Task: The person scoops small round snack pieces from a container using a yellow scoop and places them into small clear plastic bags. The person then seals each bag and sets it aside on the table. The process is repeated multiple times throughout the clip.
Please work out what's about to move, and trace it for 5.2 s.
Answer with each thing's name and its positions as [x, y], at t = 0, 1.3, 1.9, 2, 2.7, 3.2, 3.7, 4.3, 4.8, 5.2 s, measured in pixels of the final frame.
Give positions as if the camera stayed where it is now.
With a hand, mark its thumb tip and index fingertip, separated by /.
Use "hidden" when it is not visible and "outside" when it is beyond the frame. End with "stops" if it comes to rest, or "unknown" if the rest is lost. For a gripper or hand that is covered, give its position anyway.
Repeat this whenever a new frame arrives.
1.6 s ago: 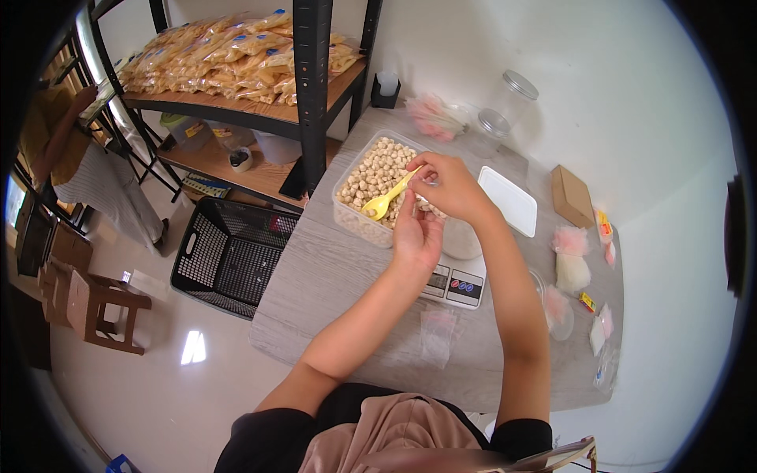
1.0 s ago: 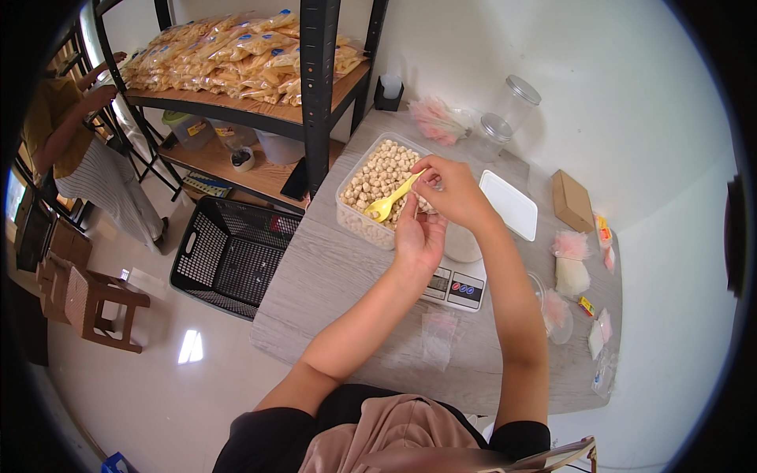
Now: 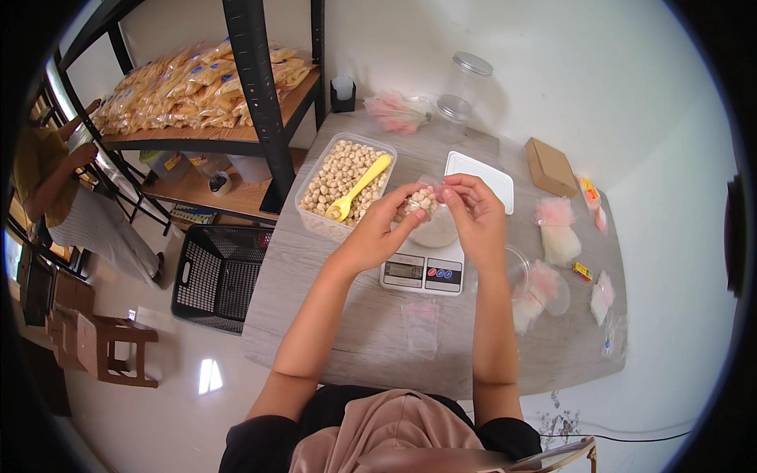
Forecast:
small clear plastic bag: [420, 201] [438, 213] [435, 212] [441, 215] [343, 247] [327, 248] [309, 263] [289, 269] stops
left hand: [425, 213]/[426, 185] [277, 220]/[273, 205] [271, 218]/[265, 205] [266, 218]/[260, 205] [352, 261]/[348, 240] [325, 240]/[326, 237] [305, 248]/[303, 246] [380, 307]/[391, 290] [411, 323]/[425, 299] [404, 321]/[409, 314]
right hand: [442, 191]/[443, 183] [461, 212]/[468, 208] [451, 215]/[463, 200] [452, 216]/[465, 195] [359, 240]/[365, 205] [335, 239]/[336, 208] [362, 235]/[360, 210] [436, 338]/[445, 310] [439, 327]/[444, 310] [435, 328]/[439, 312]

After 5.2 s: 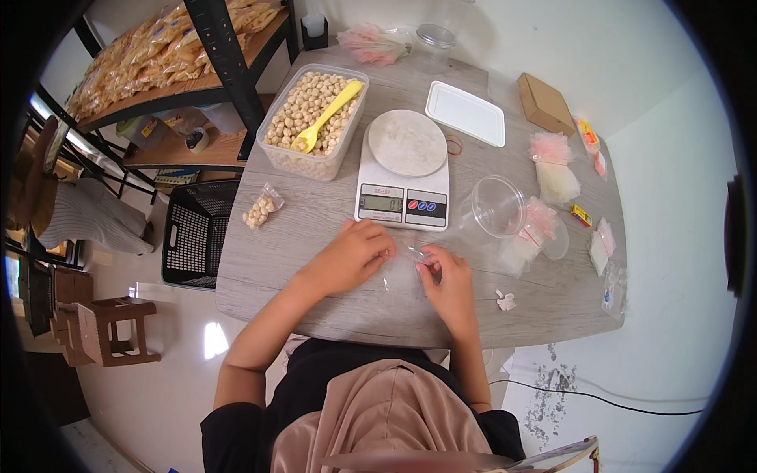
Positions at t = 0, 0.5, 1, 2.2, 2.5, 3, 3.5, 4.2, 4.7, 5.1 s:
yellow plastic scoop: [326, 115] [326, 115] [326, 115] [326, 115] [326, 115] [331, 118] [324, 115] [347, 129] [349, 140] [359, 125]
small clear plastic bag: [406, 248] [362, 185] [305, 153] [315, 163] [321, 172] [307, 167] [261, 159] [259, 153] [267, 155] [281, 155]
left hand: [384, 260]/[389, 252] [346, 184]/[342, 180] [305, 161]/[288, 138] [333, 185]/[313, 139] [338, 192]/[320, 145] [323, 179]/[308, 146] [273, 151]/[262, 129] [269, 148]/[260, 126] [282, 151]/[261, 125] [295, 159]/[278, 136]
right hand: [420, 268]/[424, 251] [375, 206]/[389, 164] [316, 168]/[324, 135] [325, 159]/[325, 153] [325, 168]/[322, 159] [347, 103]/[354, 84] [336, 89]/[338, 83] [365, 124]/[370, 116] [368, 135]/[376, 132] [393, 117]/[399, 113]

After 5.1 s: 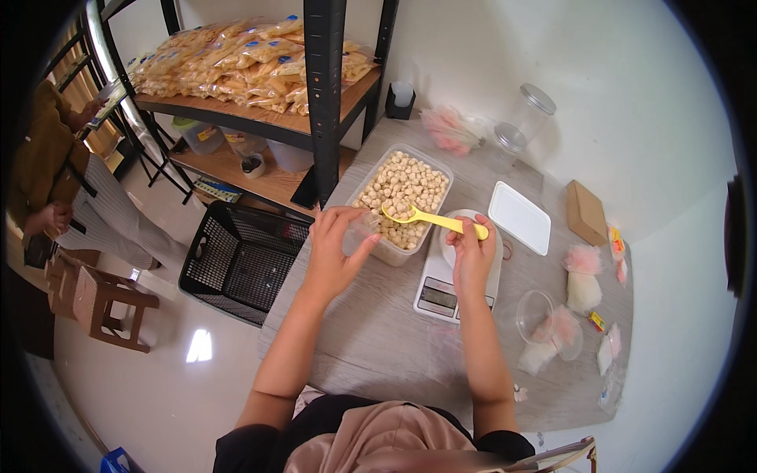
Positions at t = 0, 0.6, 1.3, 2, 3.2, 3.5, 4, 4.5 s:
yellow plastic scoop: [435, 219] [457, 193] [472, 155] [425, 230] [460, 188] [449, 173] [465, 154] [438, 216]
small clear plastic bag: [361, 231] [384, 213] [394, 202] [368, 191] [389, 204] [392, 203] [387, 198] [364, 172]
left hand: [375, 240]/[363, 211] [402, 223]/[393, 185] [412, 210]/[399, 181] [396, 195]/[384, 168] [409, 216]/[399, 182] [410, 214]/[399, 182] [406, 202]/[395, 174] [364, 165]/[373, 154]
right hand: [469, 221]/[472, 216] [491, 182]/[492, 172] [488, 139]/[491, 123] [449, 220]/[452, 218] [491, 171]/[493, 167] [471, 151]/[473, 143] [479, 142]/[484, 125] [449, 197]/[452, 189]

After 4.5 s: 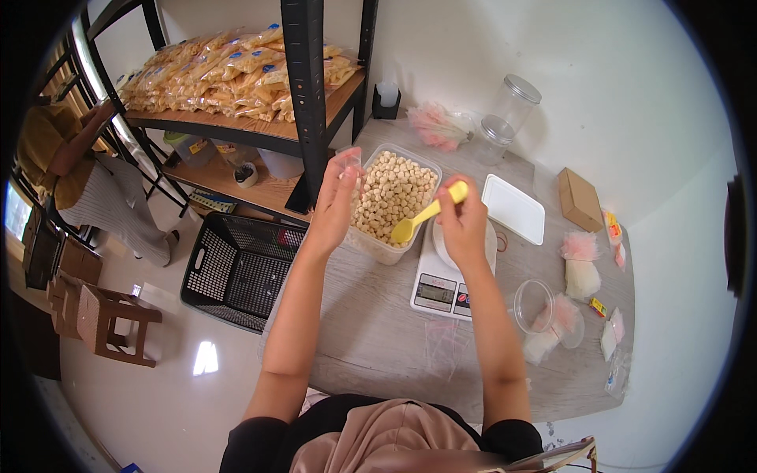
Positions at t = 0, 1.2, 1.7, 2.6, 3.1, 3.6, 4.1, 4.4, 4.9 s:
yellow plastic scoop: [427, 213] [420, 225] [460, 187] [429, 200] [427, 228] [430, 226] [463, 181] [447, 172] [444, 187]
small clear plastic bag: [351, 174] [352, 178] [375, 194] [349, 174] [356, 179] [357, 178] [377, 192] stops
left hand: [351, 168]/[359, 155] [364, 176]/[359, 161] [388, 200]/[382, 174] [357, 172]/[358, 162] [366, 175]/[364, 161] [371, 178]/[364, 159] [392, 201]/[382, 173] stops
right hand: [437, 193]/[440, 185] [444, 221]/[447, 221] [497, 185]/[501, 182] [441, 191]/[446, 184] [446, 223]/[452, 223] [454, 220]/[461, 221] [499, 172]/[505, 172] [473, 151]/[480, 149] [478, 179]/[482, 179]

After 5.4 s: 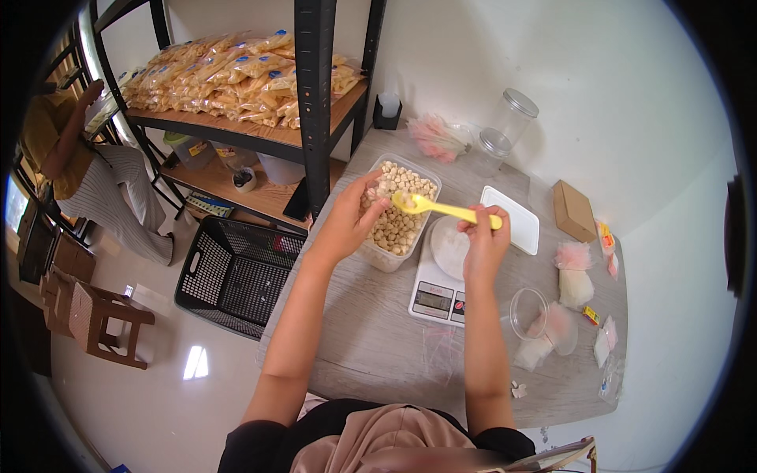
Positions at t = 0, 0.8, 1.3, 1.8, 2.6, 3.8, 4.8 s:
yellow plastic scoop: [446, 209] [417, 237] stops
small clear plastic bag: [375, 196] [412, 210] [411, 213] [408, 227] [393, 249] [391, 235] [327, 295]
left hand: [388, 203]/[379, 174] [407, 224]/[414, 194] [411, 215]/[412, 198] [408, 230]/[412, 223] [387, 221]/[396, 226] [406, 245]/[403, 217] [300, 268]/[275, 236]
right hand: [479, 206]/[481, 209] [432, 221]/[443, 204] [417, 206]/[417, 199] [416, 218]/[415, 211] [398, 228]/[403, 215] [404, 216]/[399, 207] [336, 275]/[343, 276]

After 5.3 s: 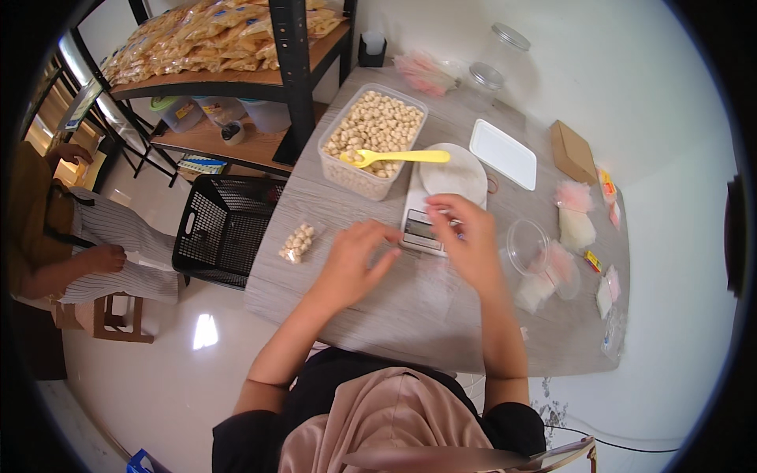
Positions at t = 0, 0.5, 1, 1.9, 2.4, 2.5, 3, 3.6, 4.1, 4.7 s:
yellow plastic scoop: [395, 156] [395, 156] [395, 156] [395, 156] [395, 156] [395, 156] [395, 159] [405, 146] [426, 134] [412, 162]
small clear plastic bag: hidden [438, 283] [466, 267] [442, 243] [409, 216] [403, 203] [302, 155] [333, 166] [330, 170] [322, 157]
left hand: [391, 257]/[391, 237] [411, 280]/[428, 256] [459, 279]/[464, 239] [448, 260]/[456, 214] [413, 240]/[411, 199] [406, 226]/[406, 189] [322, 156]/[316, 131] [348, 178]/[336, 149] [346, 180]/[337, 151] [337, 168]/[326, 138]
right hand: [427, 217]/[425, 205] [447, 298]/[454, 269] [469, 277]/[490, 241] [455, 257]/[461, 245] [410, 243]/[403, 227] [410, 234]/[402, 213] [424, 156]/[428, 150] [445, 142]/[443, 138] [445, 127]/[449, 103] [436, 151]/[437, 142]

